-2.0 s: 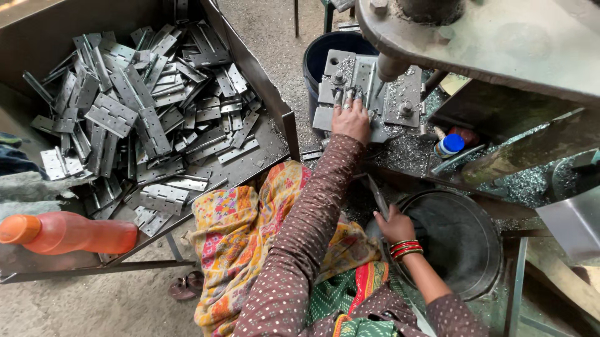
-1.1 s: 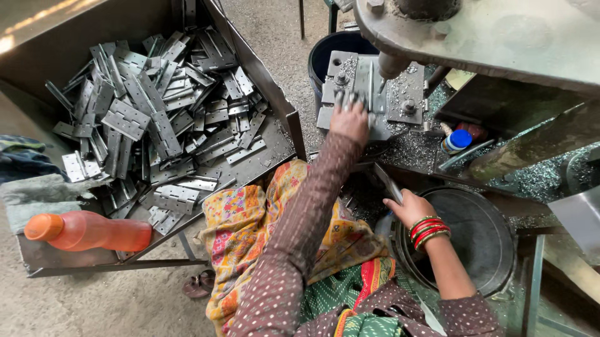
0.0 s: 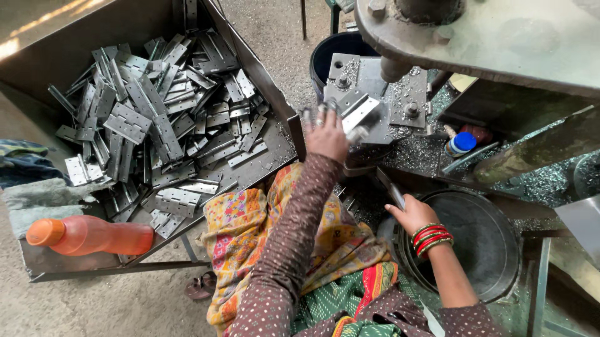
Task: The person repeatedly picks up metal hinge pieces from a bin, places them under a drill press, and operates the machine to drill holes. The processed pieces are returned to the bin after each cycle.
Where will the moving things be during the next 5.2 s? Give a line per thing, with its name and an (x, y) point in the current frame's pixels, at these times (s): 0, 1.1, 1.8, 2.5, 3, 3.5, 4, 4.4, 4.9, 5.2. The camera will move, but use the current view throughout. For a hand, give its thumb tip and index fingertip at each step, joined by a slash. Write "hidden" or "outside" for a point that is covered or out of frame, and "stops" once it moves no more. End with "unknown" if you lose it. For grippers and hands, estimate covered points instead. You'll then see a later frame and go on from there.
steel butt hinge: (355, 110) (371, 98) (374, 83) (372, 76) (372, 76) (372, 76) (372, 76) (372, 76) (375, 65) (373, 65)
steel butt hinge: (218, 149) (218, 149) (218, 149) (218, 149) (218, 149) (234, 155) (325, 105) (368, 123) (371, 108) (370, 108)
metal drill press lever: (391, 188) (394, 186) (388, 197) (394, 194) (408, 187) (410, 188) (396, 188) (392, 188) (388, 196) (395, 185)
left hand: (360, 128)/(336, 112) (367, 123)/(366, 115) (375, 118)/(371, 108) (373, 116)/(372, 112) (236, 162)/(222, 139) (248, 158)/(247, 150) (334, 131)/(333, 115) (380, 156)/(355, 139) (370, 134)/(363, 126) (377, 135)/(366, 130)
right hand: (388, 206)/(405, 208) (391, 206)/(409, 207) (385, 211)/(401, 210) (386, 212)/(404, 210) (403, 206)/(415, 212) (405, 207)/(417, 215) (393, 207)/(409, 207) (389, 206)/(405, 207) (385, 212)/(399, 208) (392, 208)/(410, 206)

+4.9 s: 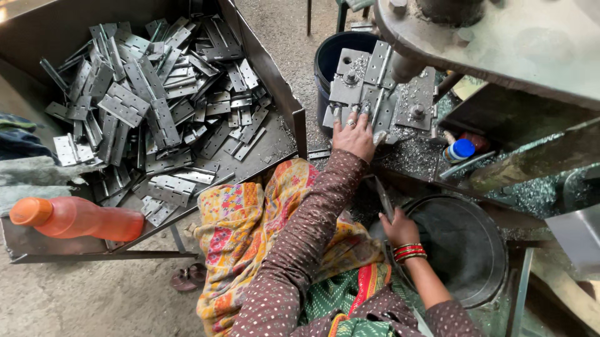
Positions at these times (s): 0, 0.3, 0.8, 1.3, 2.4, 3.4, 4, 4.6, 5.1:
steel butt hinge: (377, 109) (376, 108) (378, 99) (377, 97) (383, 76) (351, 115) (377, 118) (372, 106) (375, 94)
metal drill press lever: (383, 198) (391, 187) (389, 189) (383, 198) (383, 200) (387, 187) (389, 189) (385, 198) (384, 199)
left hand: (372, 134)/(365, 126) (378, 136)/(367, 130) (372, 121)/(369, 116) (368, 126)/(368, 119) (372, 106)/(372, 104) (365, 136)/(377, 120) (378, 143)/(366, 137) (365, 136)/(364, 126) (365, 118)/(362, 111)

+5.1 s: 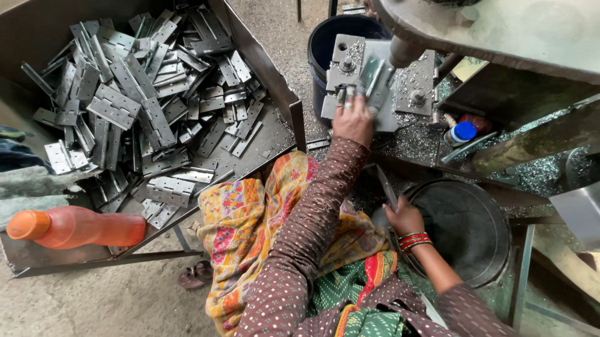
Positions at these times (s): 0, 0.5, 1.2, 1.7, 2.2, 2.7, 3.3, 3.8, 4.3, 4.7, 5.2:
steel butt hinge: (374, 81) (379, 75) (379, 70) (381, 58) (379, 61) (379, 61) (379, 61) (379, 61) (380, 50) (379, 41) hidden
steel butt hinge: (156, 123) (156, 123) (156, 123) (156, 123) (156, 123) (161, 131) (270, 117) (375, 113) (376, 96) (377, 87) (375, 85)
metal drill press lever: (386, 186) (392, 178) (387, 185) (387, 187) (410, 170) (428, 170) (398, 174) (392, 175) (387, 186) (392, 175) (392, 173)
left hand: (363, 106)/(360, 99) (369, 107)/(369, 104) (372, 106)/(371, 101) (370, 96)/(369, 90) (281, 132)/(276, 117) (176, 127)/(160, 119) (261, 130)/(250, 109) (367, 141)/(364, 129) (368, 125)/(366, 116) (369, 113)/(366, 107) (368, 112)/(366, 107)
right hand: (383, 202)/(397, 199) (389, 198)/(405, 197) (380, 199)/(395, 198) (383, 200)/(397, 200) (407, 190)/(426, 196) (420, 195)/(437, 194) (395, 193)/(412, 195) (387, 195)/(406, 195) (383, 202)/(399, 200) (391, 195)/(408, 195) (388, 196)/(406, 194)

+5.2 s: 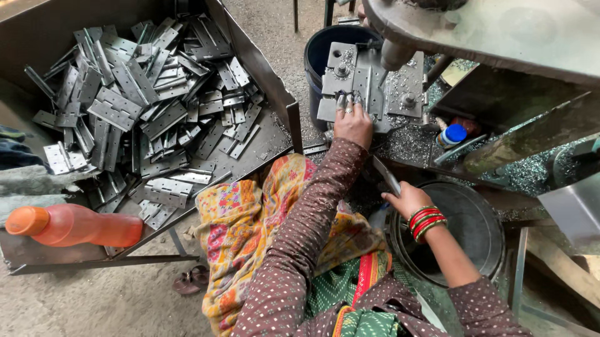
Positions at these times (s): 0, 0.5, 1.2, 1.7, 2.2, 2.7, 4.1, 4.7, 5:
steel butt hinge: (368, 89) (370, 85) (371, 66) (370, 83) (379, 117) (357, 100) (368, 100) (370, 85) (373, 76)
metal drill press lever: (386, 175) (386, 179) (385, 180) (385, 176) (383, 178) (383, 178) (385, 182) (387, 179) (381, 187)
left hand: (362, 115)/(360, 111) (365, 110)/(362, 106) (363, 96)/(362, 92) (367, 120)/(363, 114) (374, 123)/(371, 122) (351, 116)/(337, 97) (363, 124)/(359, 119) (366, 111)/(361, 106) (368, 105)/(365, 98)

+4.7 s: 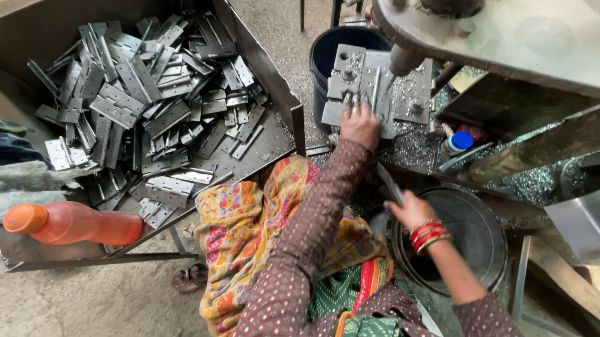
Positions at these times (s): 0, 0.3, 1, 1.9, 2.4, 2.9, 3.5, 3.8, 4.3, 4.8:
steel butt hinge: (376, 89) (379, 80) (379, 70) (379, 70) (379, 70) (379, 70) (379, 70) (379, 63) (381, 59) (381, 58)
steel butt hinge: (117, 106) (117, 106) (117, 106) (121, 109) (114, 109) (285, 142) (377, 121) (378, 108) stops
metal drill press lever: (390, 183) (384, 192) (389, 189) (433, 180) (422, 179) (396, 185) (390, 182) (390, 181) (388, 183) (386, 188)
left hand: (371, 114)/(367, 110) (373, 109)/(370, 102) (368, 119)/(368, 107) (163, 106)/(126, 94) (151, 112)/(135, 99) (261, 153)/(262, 144) (376, 157)/(360, 132) (369, 136)/(366, 126) stops
right hand: (387, 204)/(404, 203) (379, 206)/(394, 206) (383, 207)/(399, 206) (424, 206)/(438, 205) (411, 199)/(423, 201) (391, 201)/(406, 205) (384, 200)/(404, 201) (387, 200)/(406, 201) (385, 203)/(402, 204) (382, 205)/(400, 205)

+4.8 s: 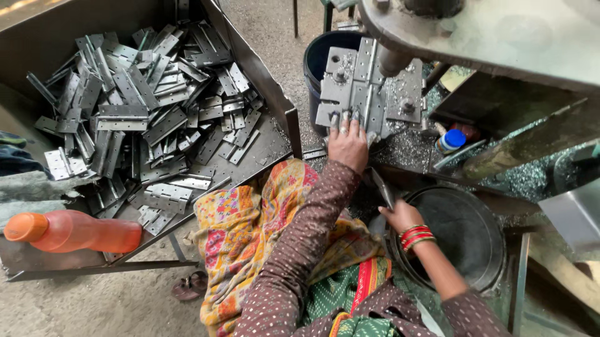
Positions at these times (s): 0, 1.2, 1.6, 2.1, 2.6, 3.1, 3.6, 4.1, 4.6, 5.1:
steel butt hinge: (367, 107) (366, 93) (370, 83) (372, 70) (372, 126) (353, 111) (367, 118) (367, 106) stops
left hand: (361, 134)/(358, 127) (361, 119)/(359, 114) (364, 114)/(359, 107) (362, 104)/(361, 101) (365, 149)/(363, 139) (370, 124)/(373, 114) (359, 136)/(346, 128) (362, 124)/(358, 119) (361, 125)/(354, 122) (360, 136)/(358, 126)

